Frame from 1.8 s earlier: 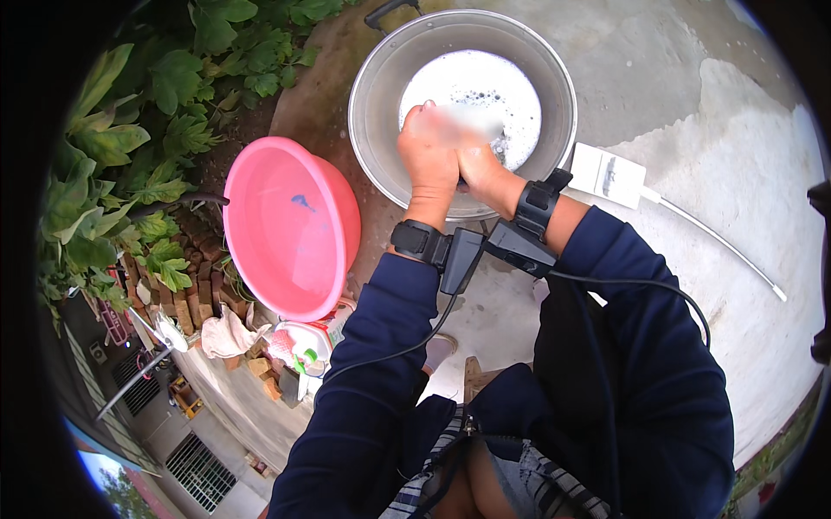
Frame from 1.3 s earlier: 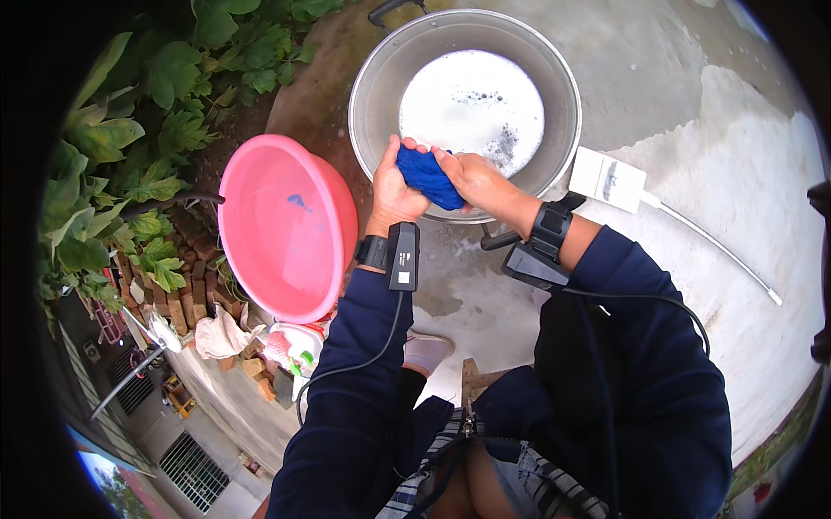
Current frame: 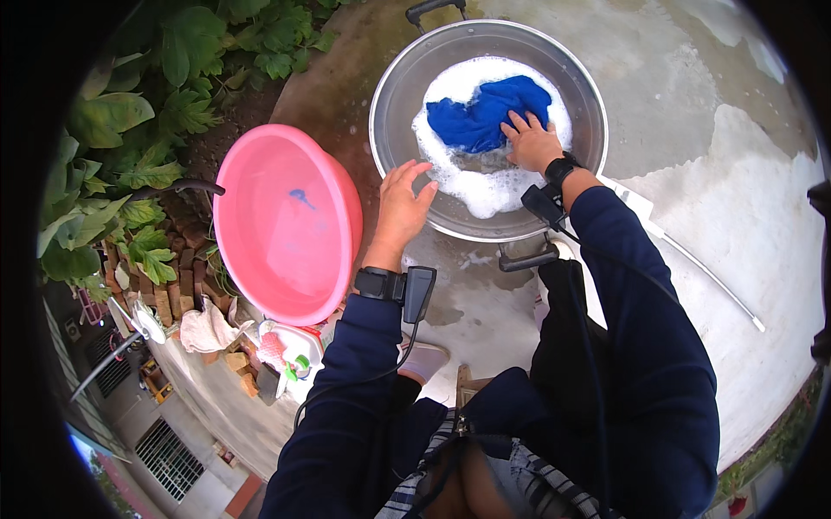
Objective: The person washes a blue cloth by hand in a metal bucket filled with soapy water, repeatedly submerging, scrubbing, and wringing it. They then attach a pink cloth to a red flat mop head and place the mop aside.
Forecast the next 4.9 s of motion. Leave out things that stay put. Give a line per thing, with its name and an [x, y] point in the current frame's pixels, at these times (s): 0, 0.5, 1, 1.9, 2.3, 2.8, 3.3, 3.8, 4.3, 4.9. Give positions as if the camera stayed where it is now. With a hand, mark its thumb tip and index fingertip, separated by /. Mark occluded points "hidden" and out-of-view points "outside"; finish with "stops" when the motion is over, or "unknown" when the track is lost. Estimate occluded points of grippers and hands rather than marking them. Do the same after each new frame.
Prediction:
blue cloth: [486, 114] [482, 123] [461, 156] [502, 130] [453, 147] [380, 180] [413, 141] [403, 161] [476, 145] [399, 167]
left hand: [434, 187]/[428, 167] [454, 189]/[450, 171] [463, 173]/[463, 168] [448, 173]/[449, 164] [419, 155]/[427, 148] [364, 133]/[399, 132] [365, 108]/[410, 93] [362, 124]/[393, 90] [437, 128]/[471, 98] [357, 122]/[395, 89]
right hand: [509, 152]/[504, 124] [518, 159]/[501, 139] [449, 132]/[436, 122] [496, 163]/[490, 162] [471, 141]/[446, 125] [365, 242]/[363, 217] [392, 120]/[410, 107] [388, 124]/[403, 118] [481, 76]/[477, 86] [384, 123]/[403, 123]

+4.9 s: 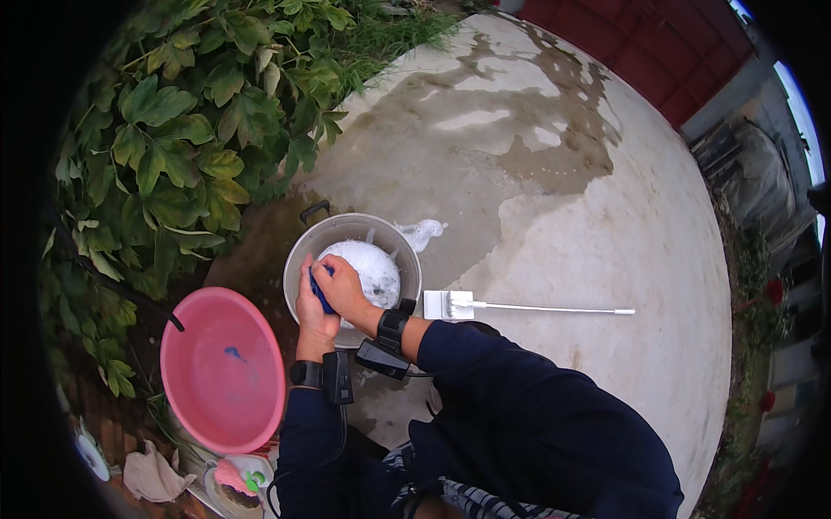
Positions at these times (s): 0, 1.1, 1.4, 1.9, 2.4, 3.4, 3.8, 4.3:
blue cloth: [321, 289] [327, 282] [327, 289] [338, 276] [337, 284] [348, 285] [337, 265] hidden
left hand: [303, 266]/[315, 253] [310, 269]/[322, 253] [303, 269]/[315, 259] [314, 260]/[324, 245] [316, 267]/[321, 249] [378, 298]/[357, 266] [334, 265]/[334, 263] [318, 260]/[316, 265]
right hand: [314, 266]/[320, 269] [318, 265]/[323, 259] [316, 270]/[320, 270] [333, 249]/[329, 258] [327, 255]/[325, 266] [339, 259]/[328, 269] [337, 257]/[326, 270] [321, 278]/[322, 287]

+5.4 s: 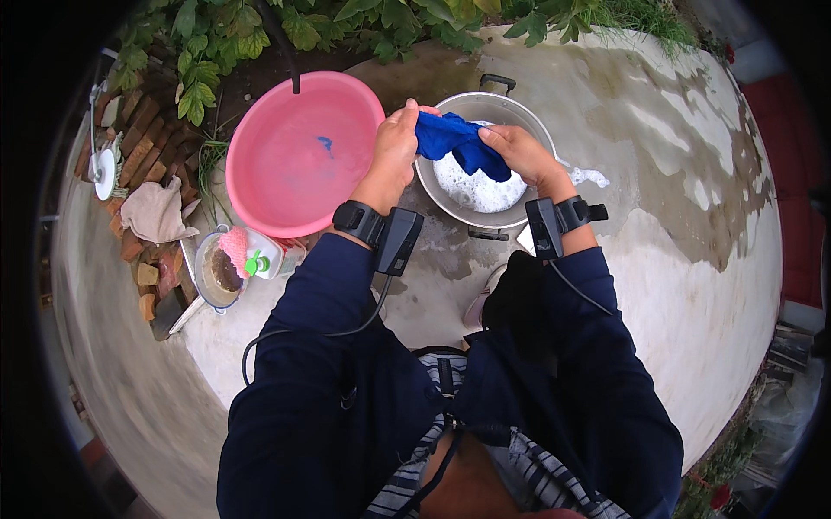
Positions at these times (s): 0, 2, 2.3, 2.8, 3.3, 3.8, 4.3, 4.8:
blue cloth: [460, 143] [457, 131] [495, 140] [485, 130] [482, 136] [508, 140] [482, 135] [510, 133]
left hand: [406, 98]/[435, 109] [438, 109]/[449, 113] [479, 108]/[486, 115] [478, 100]/[493, 105] [475, 109]/[488, 107] [501, 121]/[510, 112] [485, 104]/[497, 98] [499, 121]/[505, 109]
right hand: [480, 129]/[472, 136] [449, 113]/[462, 118] [500, 111]/[495, 111] [491, 112]/[491, 116] [490, 118]/[489, 121] [514, 116]/[504, 118] [500, 110]/[490, 116] [513, 105]/[504, 113]

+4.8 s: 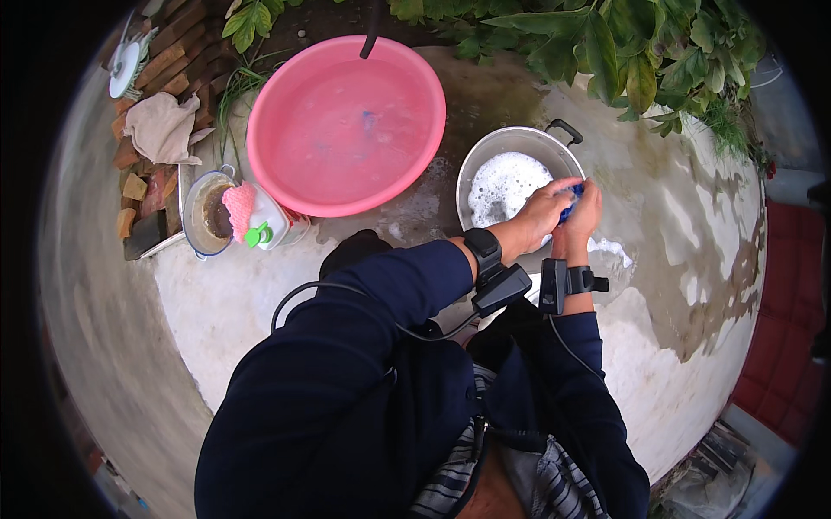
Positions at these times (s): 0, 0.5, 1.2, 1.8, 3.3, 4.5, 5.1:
blue cloth: [570, 202] [552, 202] [537, 190] [542, 190] hidden [516, 203] [494, 204]
left hand: [567, 188]/[575, 176] [562, 171]/[566, 167] [557, 155]/[566, 155] [553, 159]/[567, 161] [579, 192]/[572, 190] [513, 170]/[517, 159] [467, 194]/[473, 174]
right hand: [586, 177]/[572, 179] [572, 180]/[559, 177] [567, 175]/[553, 173] [574, 176]/[557, 175] [558, 180]/[541, 174] [545, 187]/[528, 184] [558, 181]/[555, 169]

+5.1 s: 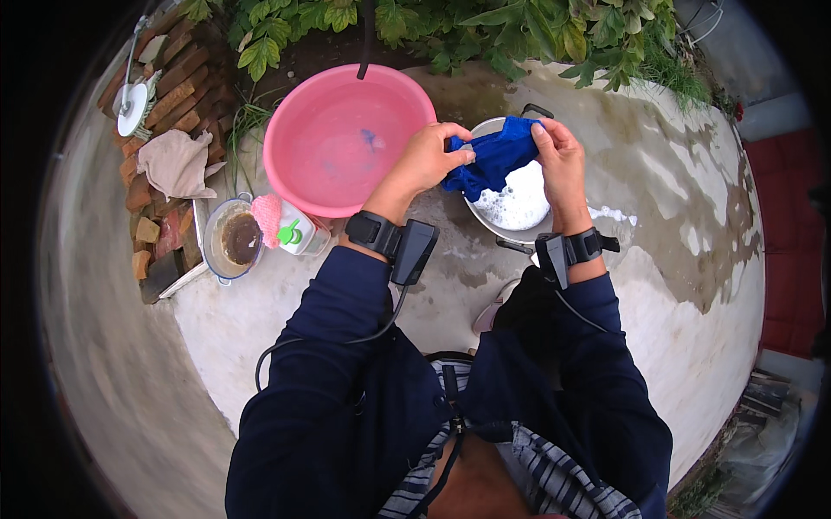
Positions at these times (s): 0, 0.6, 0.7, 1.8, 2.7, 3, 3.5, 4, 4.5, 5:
blue cloth: [493, 157] [398, 116] [393, 103] [363, 145] [357, 122] [380, 106] [537, 165] [563, 171] [555, 162] [549, 164]
left hand: [470, 154]/[471, 139] [353, 109]/[351, 103] [353, 114]/[350, 106] [342, 160]/[338, 150] [356, 122]/[343, 108] [376, 110]/[367, 102] [537, 143]/[545, 149] [561, 153]/[565, 150] [557, 136]/[564, 139] [548, 140]/[551, 136]
right hand: [536, 125]/[532, 119] [458, 70]/[456, 69] [452, 66]/[449, 65] [379, 187]/[388, 186] [378, 96]/[363, 115] [394, 81]/[393, 87] [538, 145]/[537, 148] [569, 151]/[562, 154] [560, 144]/[553, 147] [559, 146]/[548, 148]

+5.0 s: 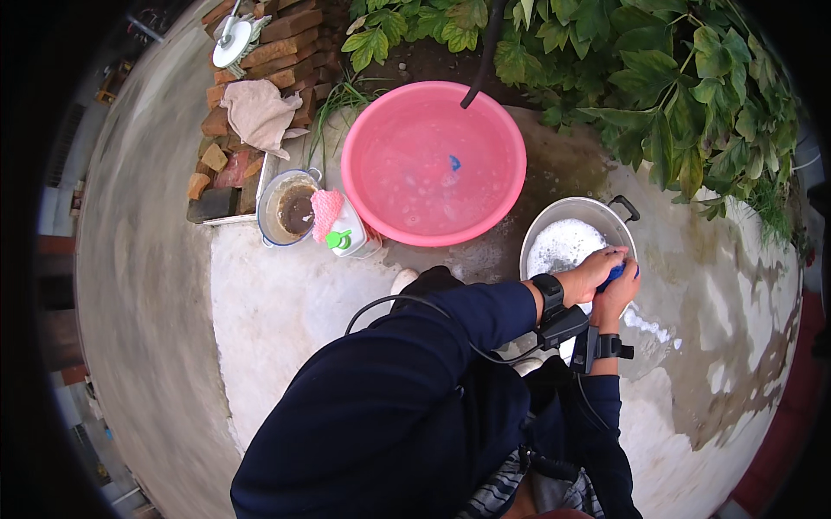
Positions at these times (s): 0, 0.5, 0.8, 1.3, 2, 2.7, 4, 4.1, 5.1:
blue cloth: [612, 274] [617, 274] [622, 278] [604, 265] [600, 259] [611, 268] [611, 265] [599, 249] hidden
left hand: [621, 251]/[627, 245] [625, 252]/[632, 250] [625, 261]/[629, 254] [620, 237]/[626, 232] [616, 224]/[624, 225] [616, 239]/[628, 240] [618, 245]/[628, 240] [611, 227]/[620, 222] [631, 252]/[623, 251]
right hand: [629, 260]/[619, 257] [636, 258]/[624, 256] [637, 262]/[626, 260] [627, 254]/[616, 253] [624, 244]/[611, 246] [635, 249]/[618, 249] [632, 243]/[619, 243] [614, 242]/[609, 243] [615, 244]/[597, 237]

